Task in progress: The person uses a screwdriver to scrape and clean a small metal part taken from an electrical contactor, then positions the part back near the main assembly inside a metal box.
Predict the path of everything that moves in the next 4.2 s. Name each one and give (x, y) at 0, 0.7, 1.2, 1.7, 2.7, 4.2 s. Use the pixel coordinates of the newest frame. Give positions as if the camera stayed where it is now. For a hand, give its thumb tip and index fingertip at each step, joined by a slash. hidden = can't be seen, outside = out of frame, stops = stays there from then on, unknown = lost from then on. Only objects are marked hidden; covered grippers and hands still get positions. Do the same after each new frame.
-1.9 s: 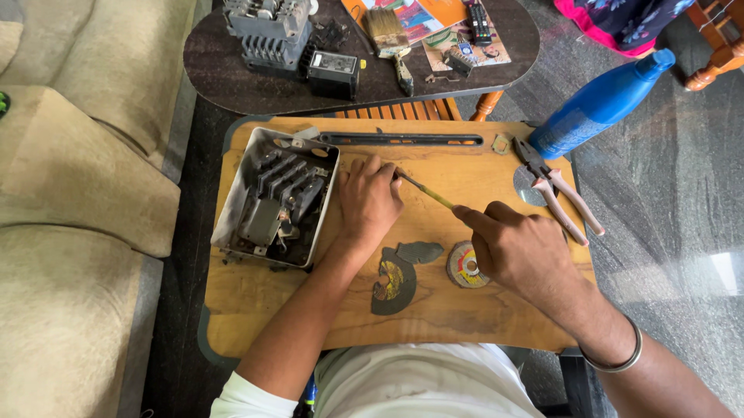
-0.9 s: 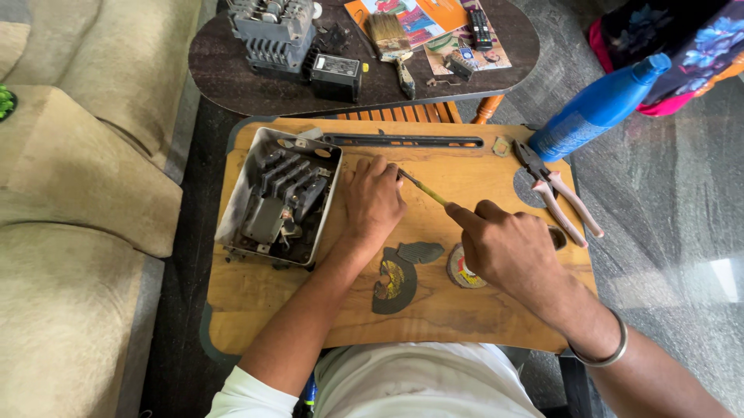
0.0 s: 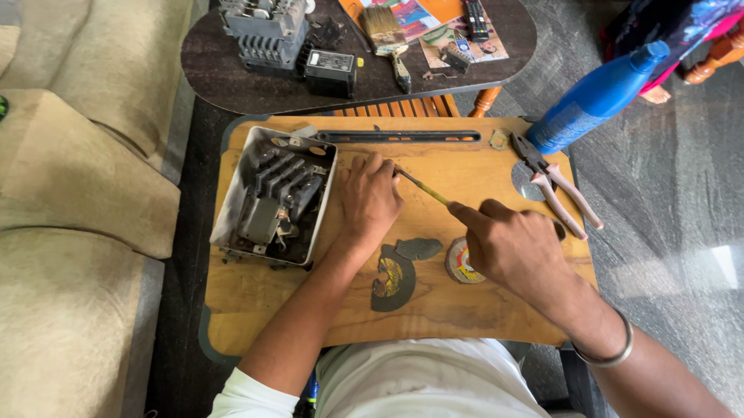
green-handled screwdriver: (451, 206) (450, 206) (447, 203) (448, 206) (465, 184) (443, 192)
left hand: (396, 179)/(392, 171) (397, 177)/(391, 170) (395, 179)/(390, 172) (394, 181)/(390, 172) (394, 180)/(391, 173) (463, 340)/(481, 301)
right hand: (472, 228)/(454, 205) (473, 230)/(453, 204) (473, 228)/(454, 203) (472, 231)/(451, 206) (483, 203)/(467, 182) (663, 303)/(637, 283)

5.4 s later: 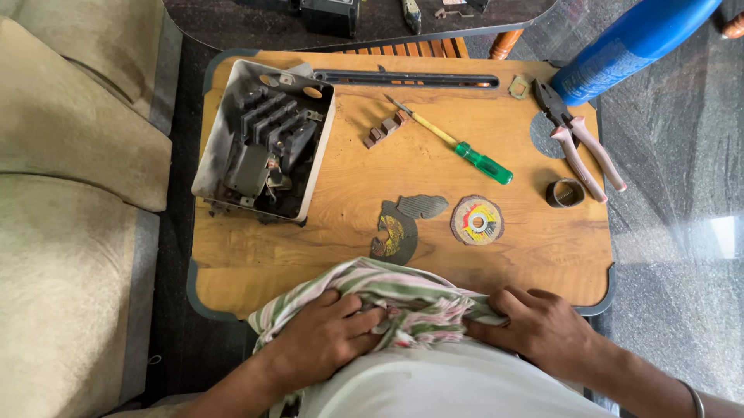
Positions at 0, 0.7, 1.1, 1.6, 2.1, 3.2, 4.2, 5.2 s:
green-handled screwdriver: (450, 139) (450, 139) (450, 139) (482, 122) (466, 133) (468, 147) (456, 155) (459, 151)
green, pink and white striped towel: (407, 311) (422, 301) stops
left hand: (361, 350)/(378, 340) (339, 291)/(350, 268) (417, 150)/(416, 139) (397, 136)/(383, 125) (409, 132)/(396, 119) (406, 133)/(396, 126) stops
right hand: (499, 344)/(473, 328) (562, 310)/(552, 301) (500, 168)/(508, 153) (501, 152)/(501, 138) (487, 177)/(472, 145) (497, 189)/(472, 152) (484, 185)/(462, 152) (483, 181)/(469, 151)

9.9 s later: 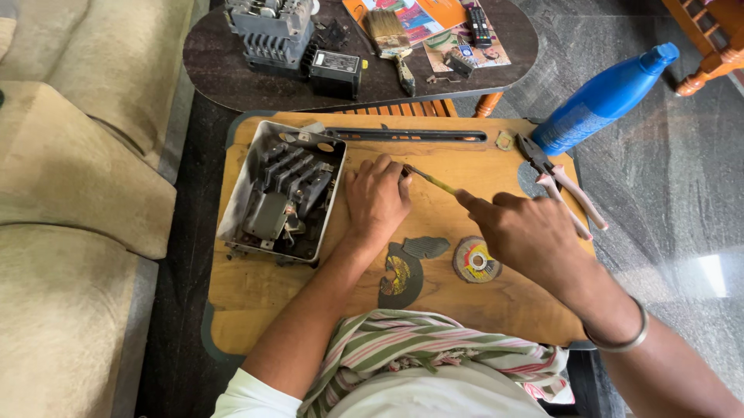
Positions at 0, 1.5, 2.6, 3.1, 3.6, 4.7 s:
green-handled screwdriver: (460, 195) (487, 212) (455, 196) (469, 204) stops
small brown metal contact part: (403, 173) (407, 164) (405, 162) (417, 166) (409, 163) (408, 172)
left hand: (408, 180)/(398, 174) (416, 169)/(414, 151) (403, 169)/(402, 145) (416, 171)/(416, 158) (405, 170)/(407, 156) (398, 189)/(403, 168)
right hand: (481, 219)/(463, 193) (479, 217)/(468, 201) (451, 196)/(433, 173) (444, 187)/(432, 167) (445, 195)/(433, 172) (456, 195)/(444, 179)

